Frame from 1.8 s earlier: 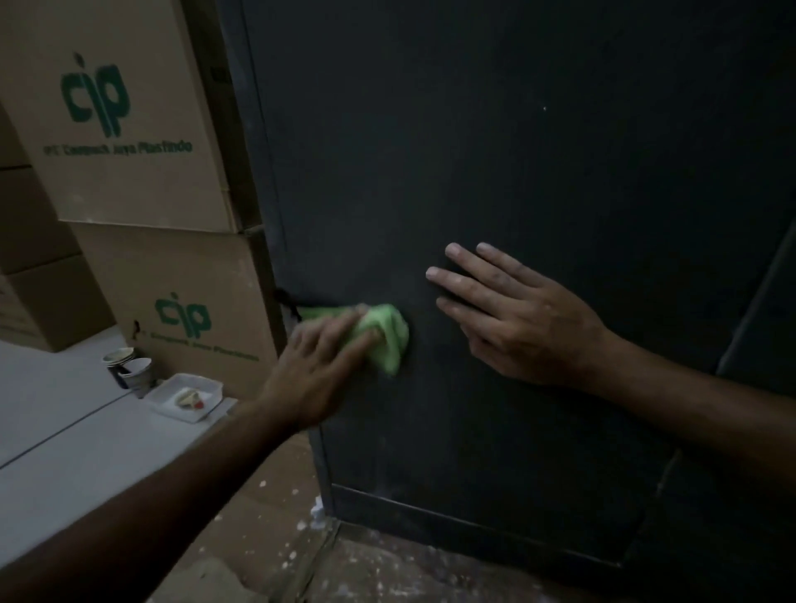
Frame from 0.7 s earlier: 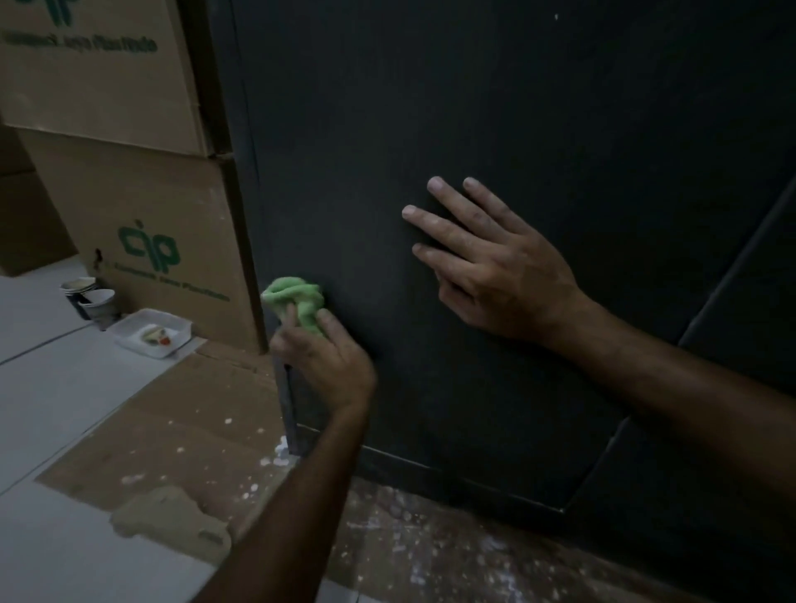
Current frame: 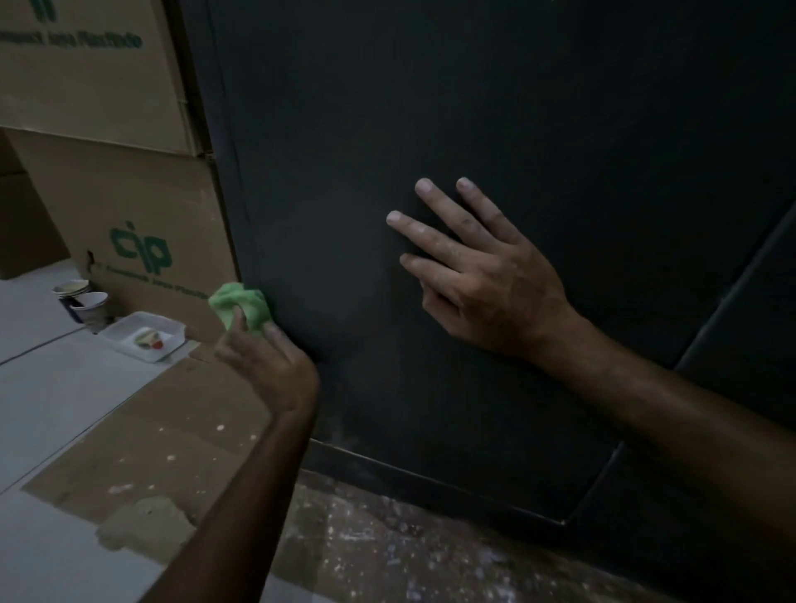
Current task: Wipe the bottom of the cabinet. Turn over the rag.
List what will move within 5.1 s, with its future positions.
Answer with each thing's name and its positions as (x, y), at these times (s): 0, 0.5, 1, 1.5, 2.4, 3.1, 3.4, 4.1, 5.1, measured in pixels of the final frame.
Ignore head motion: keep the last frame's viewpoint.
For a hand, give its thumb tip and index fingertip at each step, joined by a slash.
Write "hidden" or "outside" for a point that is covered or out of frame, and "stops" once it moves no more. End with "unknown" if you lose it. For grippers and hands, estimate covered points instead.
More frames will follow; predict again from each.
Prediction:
green and grey rag: (240, 306) (281, 359) (308, 416) (268, 429) (269, 435) (309, 420) (289, 263) (355, 335) (395, 368)
left hand: (267, 327)/(240, 319) (314, 370)/(286, 370) (330, 419)/(306, 421) (291, 427)/(262, 447) (296, 443)/(282, 445) (337, 426)/(306, 420) (341, 299)/(306, 251) (349, 335)/(330, 267) (360, 289)/(372, 295)
right hand: (427, 269)/(417, 255) (428, 270)/(416, 258) (427, 268)/(418, 258) (426, 270)/(417, 262) (430, 273)/(422, 267) (427, 275)/(417, 265) (427, 278)/(417, 266) (391, 320)/(396, 257) (406, 244)/(401, 262)

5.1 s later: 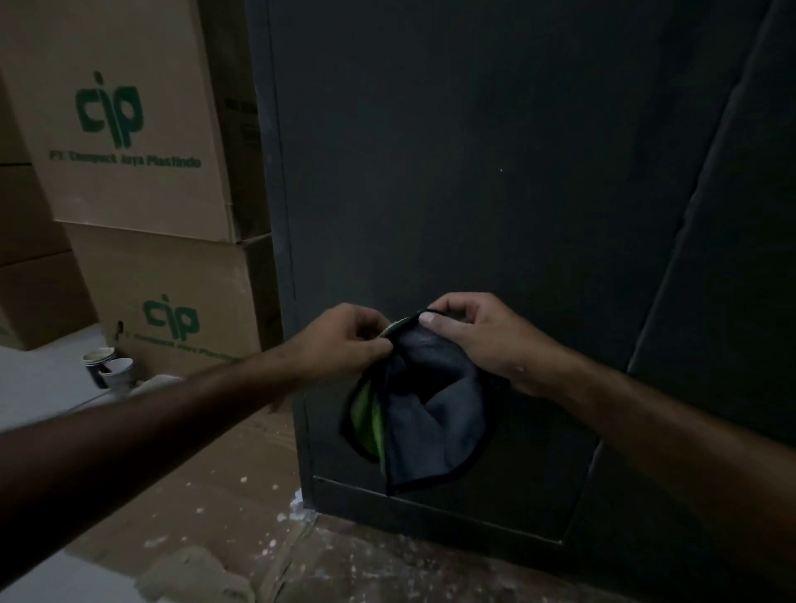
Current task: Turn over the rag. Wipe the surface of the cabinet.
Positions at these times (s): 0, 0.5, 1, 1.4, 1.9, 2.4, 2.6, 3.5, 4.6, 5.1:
green and grey rag: (417, 402) (390, 395) (393, 420) (408, 418) (410, 433) (402, 433) (418, 409) (511, 289) (324, 186) (291, 177)
left hand: (386, 345)/(395, 349) (388, 349)/(385, 365) (351, 389)/(356, 378) (327, 366)/(338, 390) (309, 377)/(324, 348) (331, 409)/(321, 402) (346, 370)/(325, 393) (500, 290)/(464, 243) (330, 182)/(279, 143) (294, 171)/(248, 150)
right hand: (421, 313)/(417, 326) (442, 361)/(447, 367) (480, 390)/(469, 376) (478, 344)/(469, 342) (512, 352)/(503, 334) (484, 414)/(500, 412) (477, 365)/(477, 370) (549, 285)/(548, 268) (620, 273)/(639, 226) (610, 268)/(637, 220)

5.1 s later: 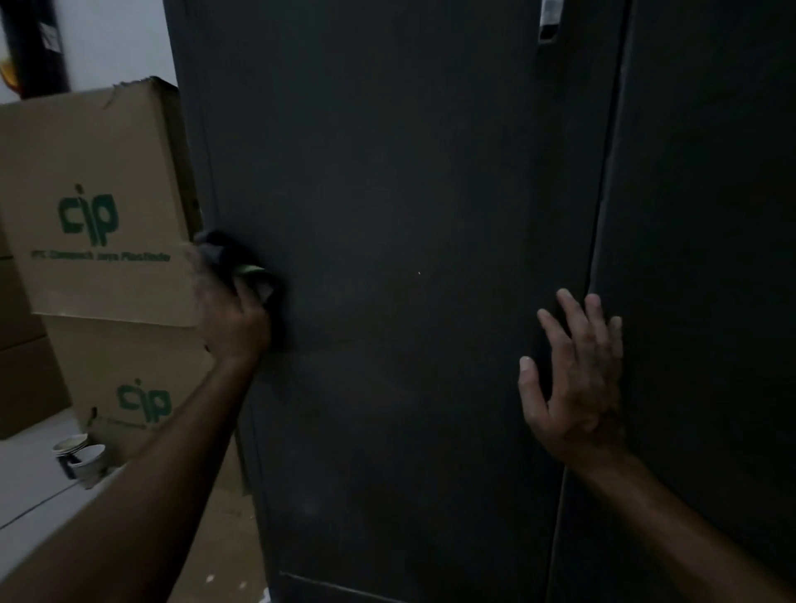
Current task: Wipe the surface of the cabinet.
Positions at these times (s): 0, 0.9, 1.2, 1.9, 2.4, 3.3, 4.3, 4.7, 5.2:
green and grey rag: (240, 280) (339, 273) (486, 338) (507, 278) (659, 216) outside outside outside outside
left hand: (240, 277)/(200, 258) (366, 276)/(337, 222) (496, 353)/(508, 295) (534, 289)/(522, 221) (685, 246)/(720, 162) outside outside outside outside
right hand: (529, 355)/(546, 310) (532, 352)/(542, 308) (607, 312)/(613, 271) outside outside outside outside outside outside

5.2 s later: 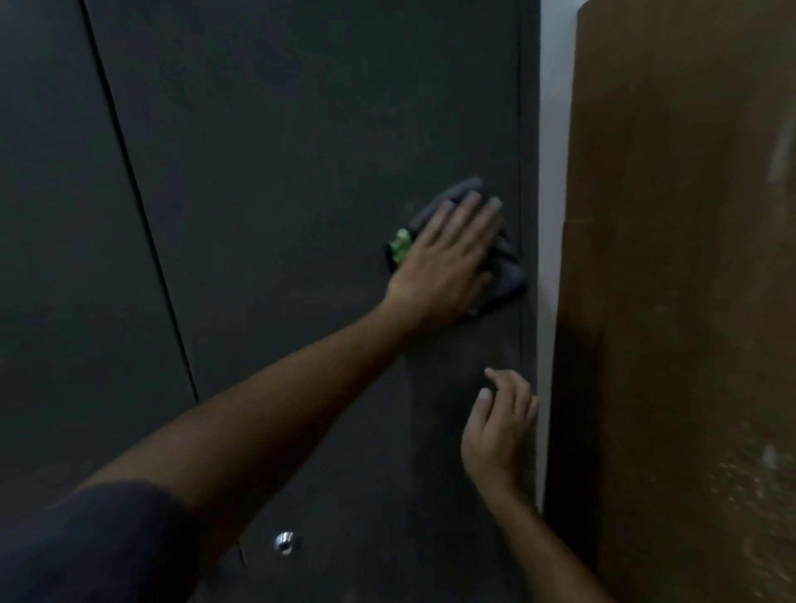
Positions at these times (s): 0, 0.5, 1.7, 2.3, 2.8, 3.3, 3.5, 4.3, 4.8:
green and grey rag: (460, 250) (459, 255) (494, 317) (459, 79) (451, 53) (382, 95) outside outside outside
left hand: (486, 267)/(491, 208) (489, 273)/(498, 219) (511, 339)/(531, 295) (350, 79)/outside (226, 22)/outside outside outside outside outside
right hand: (489, 391)/(488, 373) (579, 320)/(568, 306) (534, 358)/(549, 334) (442, 68)/(509, 46) (443, 48)/outside (392, 104)/(377, 37) outside outside outside

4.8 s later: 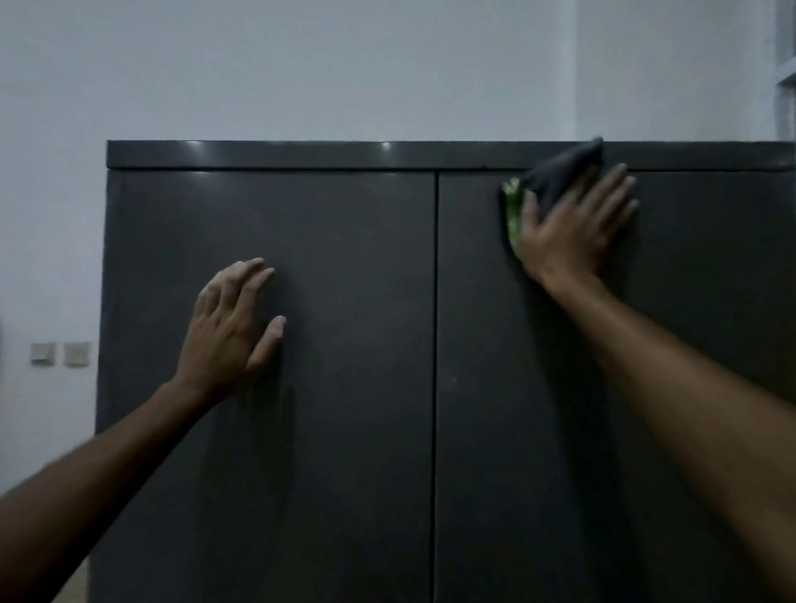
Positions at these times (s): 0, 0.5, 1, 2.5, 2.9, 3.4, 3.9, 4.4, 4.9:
green and grey rag: (555, 199) (495, 341) (458, 348) (216, 182) (190, 195) (109, 254) (128, 395) (110, 563) (145, 601)
left hand: (280, 314)/(264, 269) (270, 335)/(257, 280) (267, 337)/(256, 281) (144, 320)/(121, 275) (70, 297)/(83, 261) (22, 303)/(56, 276) (70, 313)/(116, 291) (100, 380)/(136, 344) (126, 440)/(157, 410)
right hand: (530, 196)/(588, 179) (473, 349)/(520, 306) (436, 354)/(486, 314) (197, 184)/(230, 138) (169, 196)/(194, 156) (90, 275)/(132, 261) (101, 425)/(119, 393) (91, 593)/(88, 552) outside/(125, 570)

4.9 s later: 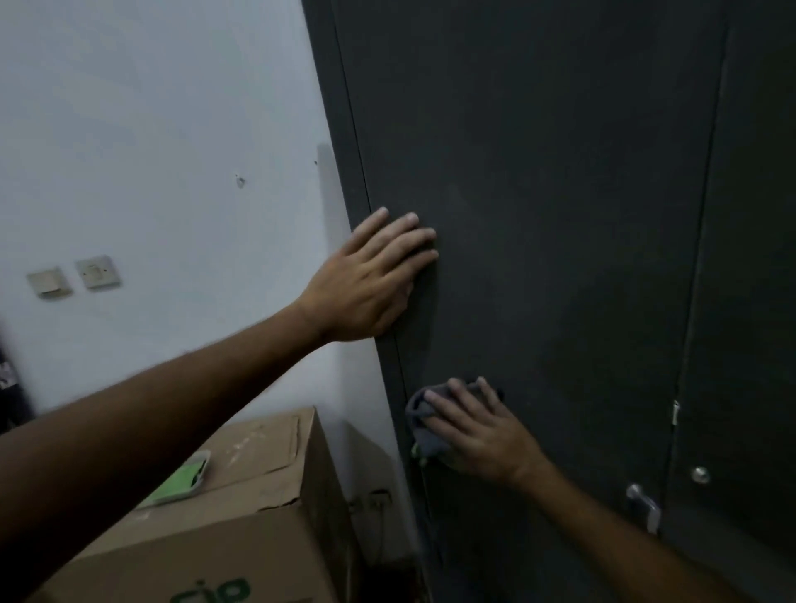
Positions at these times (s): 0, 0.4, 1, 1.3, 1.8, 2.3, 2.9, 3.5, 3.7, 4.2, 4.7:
green and grey rag: (445, 420) (419, 400) (416, 524) (457, 471) (547, 334) (543, 410) (508, 381) (487, 266) (538, 190) (556, 172) (636, 209)
left hand: (411, 280)/(428, 243) (417, 299)/(435, 268) (446, 387)/(459, 355) (436, 417)/(445, 384) (453, 373)/(459, 335) (456, 327)/(445, 310) (497, 352)/(468, 325) (421, 229)/(472, 243) (407, 234)/(415, 214) (396, 238)/(395, 183) (453, 261)/(443, 211)
right hand: (440, 440)/(424, 402) (388, 415)/(407, 366) (419, 540)/(394, 516) (438, 480)/(430, 450) (525, 342)/(538, 301) (551, 422)/(529, 417) (525, 331)/(504, 328) (469, 266)/(492, 218) (529, 203)/(563, 154) (533, 189)/(579, 146) (623, 224)/(663, 189)

